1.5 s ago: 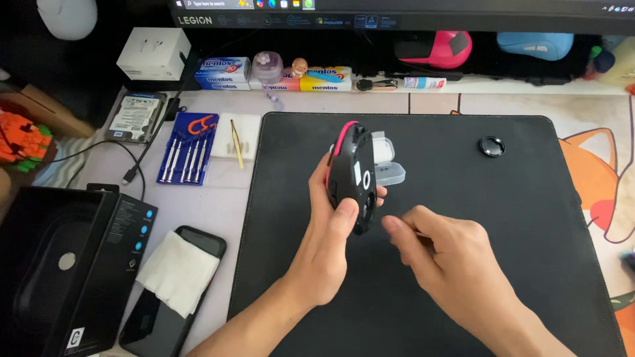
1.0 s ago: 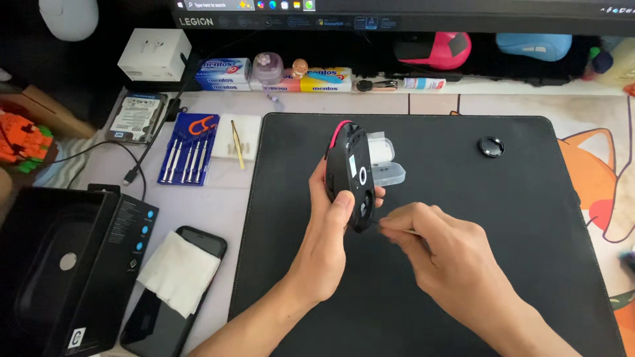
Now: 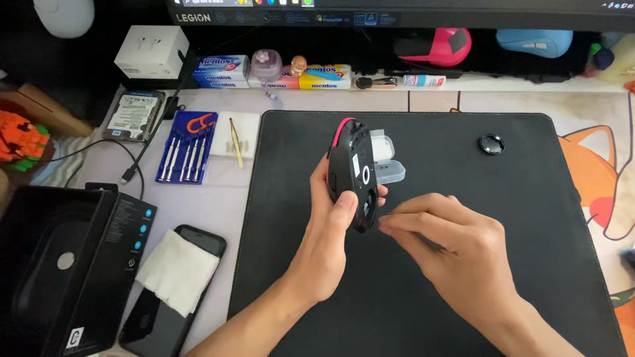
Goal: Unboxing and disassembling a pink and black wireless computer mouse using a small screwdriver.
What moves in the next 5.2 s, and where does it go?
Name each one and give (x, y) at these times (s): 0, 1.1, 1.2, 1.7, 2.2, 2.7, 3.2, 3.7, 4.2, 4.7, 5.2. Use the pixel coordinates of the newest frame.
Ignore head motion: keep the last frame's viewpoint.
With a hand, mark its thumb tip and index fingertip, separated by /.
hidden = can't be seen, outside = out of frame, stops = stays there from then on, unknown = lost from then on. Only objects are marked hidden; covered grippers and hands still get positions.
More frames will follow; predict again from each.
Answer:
pink and black wireless mouse: (352, 174) (333, 167) (336, 168) (297, 159) (291, 159) (304, 164) (361, 208) (378, 236) (387, 238) stops
small precision screwdriver: (403, 229) (411, 213) (410, 217) (396, 238) (411, 221) (428, 202) (447, 181) (478, 194) (456, 203) (446, 206) (443, 206)
left hand: (346, 194)/(350, 154) (320, 172)/(346, 156) (320, 174)/(347, 158) (272, 163)/(311, 146) (272, 157)/(297, 152) (271, 157)/(332, 147) (349, 188)/(366, 168) (382, 216)/(398, 190) (391, 218)/(398, 189) (391, 217)/(398, 189) (386, 214)/(396, 194)
right hand: (386, 225)/(384, 226) (404, 217)/(389, 197) (392, 224)/(385, 210) (374, 243)/(374, 235) (397, 176)/(401, 178) (428, 182)/(417, 169) (451, 189)/(434, 182) (462, 202)/(457, 191) (451, 198)/(453, 202) (441, 202)/(450, 208) (437, 203)/(450, 208)

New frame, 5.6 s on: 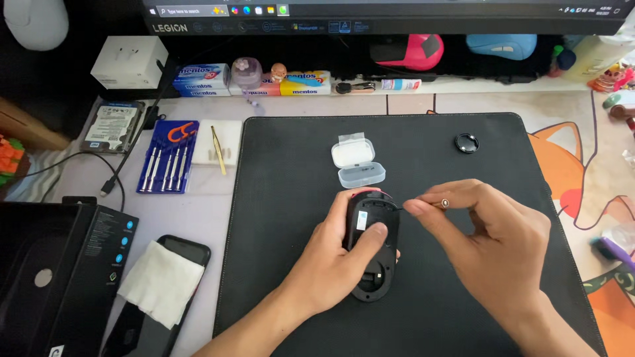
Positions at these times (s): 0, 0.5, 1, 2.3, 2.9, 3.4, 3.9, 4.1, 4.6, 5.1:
small precision screwdriver: (422, 205) (418, 207) (416, 209) (410, 201) (408, 198) (407, 201) stops
left hand: (382, 225)/(382, 197) (386, 231)/(381, 197) (389, 239)/(382, 191) (384, 227)/(377, 195) stops
right hand: (412, 201)/(434, 209) (410, 204)/(426, 212) (421, 198)/(413, 207) (402, 198)/(414, 187) (409, 199)/(418, 187) (404, 202)/(421, 192) (399, 203)/(423, 195) (401, 204)/(422, 196) (406, 200)/(414, 192) (387, 206)/(411, 198)

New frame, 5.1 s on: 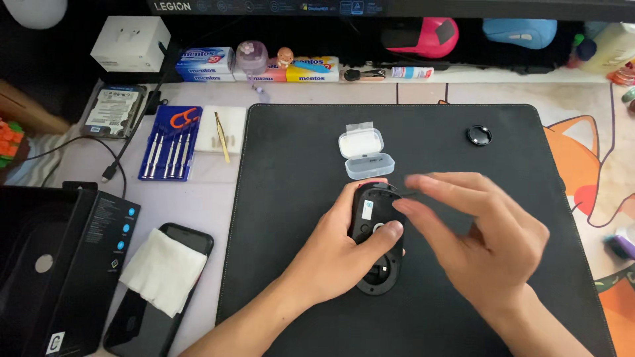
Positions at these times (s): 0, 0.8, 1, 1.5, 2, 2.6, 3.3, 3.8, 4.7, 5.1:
small precision screwdriver: (417, 193) (413, 191) (414, 190) (418, 187) (417, 190) (412, 190) (407, 191) (403, 192) stops
left hand: (395, 224)/(390, 187) (396, 225)/(389, 188) (396, 226)/(389, 187) (395, 226)/(389, 188) (393, 219)/(387, 186) (393, 220)/(386, 187) (393, 221)/(389, 188) (395, 222)/(392, 184) (400, 227)/(396, 186) (400, 226)/(397, 176)
right hand: (399, 198)/(426, 190) (408, 190)/(411, 172) (418, 183)/(418, 172) (428, 184)/(426, 167) (424, 188)/(432, 173) (425, 186)/(422, 172) (405, 194)/(422, 184) (407, 189)/(416, 184) (405, 183)/(412, 174) (412, 183)/(405, 168)

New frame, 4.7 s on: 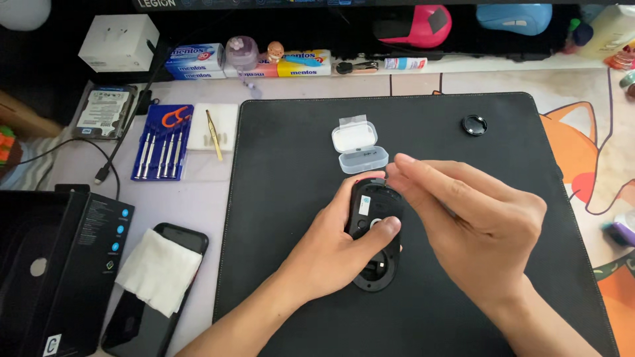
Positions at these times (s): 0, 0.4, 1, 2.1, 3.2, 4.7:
right hand: (396, 175)/(401, 165) (402, 175)/(394, 159) (403, 174)/(389, 156) (397, 180)/(396, 167) (390, 177)/(393, 167) (387, 179)/(380, 170)

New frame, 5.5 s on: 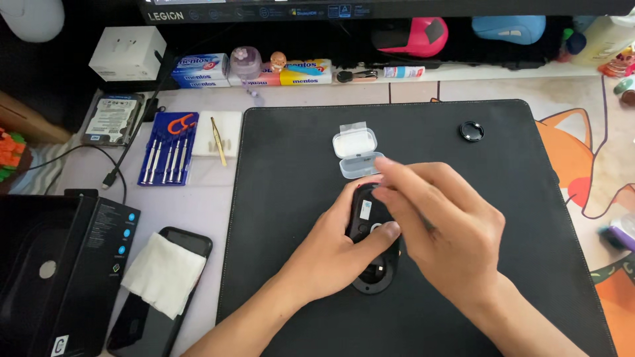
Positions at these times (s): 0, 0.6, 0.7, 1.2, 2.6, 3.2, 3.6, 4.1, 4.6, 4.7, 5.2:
pink and black wireless mouse: (374, 236) (373, 236) (374, 236) (373, 235) (372, 234) (371, 234) (371, 234) (371, 234) (372, 234) (372, 234) (348, 214)
small precision screwdriver: hidden (385, 187) (383, 187) (384, 186) (396, 182) (394, 185) (392, 184) (390, 184) (395, 184) (395, 182) (432, 182)
left hand: (394, 226)/(389, 177) (390, 223)/(390, 176) (390, 223)/(389, 173) (390, 224)/(388, 179) (389, 223)/(386, 183) (387, 221)/(384, 184) (387, 223)/(383, 183) (387, 222)/(384, 183) (389, 221)/(384, 184) (388, 221)/(385, 184) (323, 186)/(357, 169)
right hand: (385, 184)/(381, 163) (382, 187)/(404, 187) (383, 188)/(399, 185) (382, 186)/(389, 176) (403, 175)/(409, 164) (394, 180)/(404, 177) (394, 180)/(407, 174) (399, 181)/(399, 174) (401, 178)/(408, 166) (411, 177)/(411, 158) (414, 192)/(410, 168)

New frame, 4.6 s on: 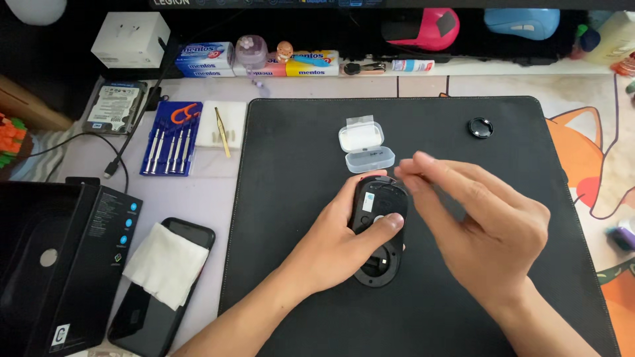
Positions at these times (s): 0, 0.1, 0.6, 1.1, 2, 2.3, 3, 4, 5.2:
pink and black wireless mouse: (378, 230) (378, 230) (354, 209) (325, 172) (353, 169) (353, 169) (347, 168) (331, 179) (387, 180)
small precision screwdriver: (405, 178) (405, 177) (441, 178) (436, 193) hidden hidden hidden hidden hidden
small clear plastic hinged case: (365, 147) (365, 147) (365, 147) (365, 147) (378, 146) (380, 145) (380, 150) (380, 149) (391, 143)
left hand: (397, 217)/(391, 179) (396, 216)/(392, 179) (330, 179)/(364, 163) (304, 146)/(331, 141) (372, 182)/(349, 133) (372, 192)/(349, 135) (360, 191)/(344, 132) (308, 161)/(366, 177) (359, 182)/(366, 143)
right hand: (412, 173)/(419, 160) (421, 172)/(423, 152) (422, 188)/(419, 164) (399, 187)/(395, 159) (382, 205)/(376, 185) (384, 204)/(374, 182) (388, 202)/(374, 180) (387, 201)/(377, 181) (402, 229)/(410, 139)

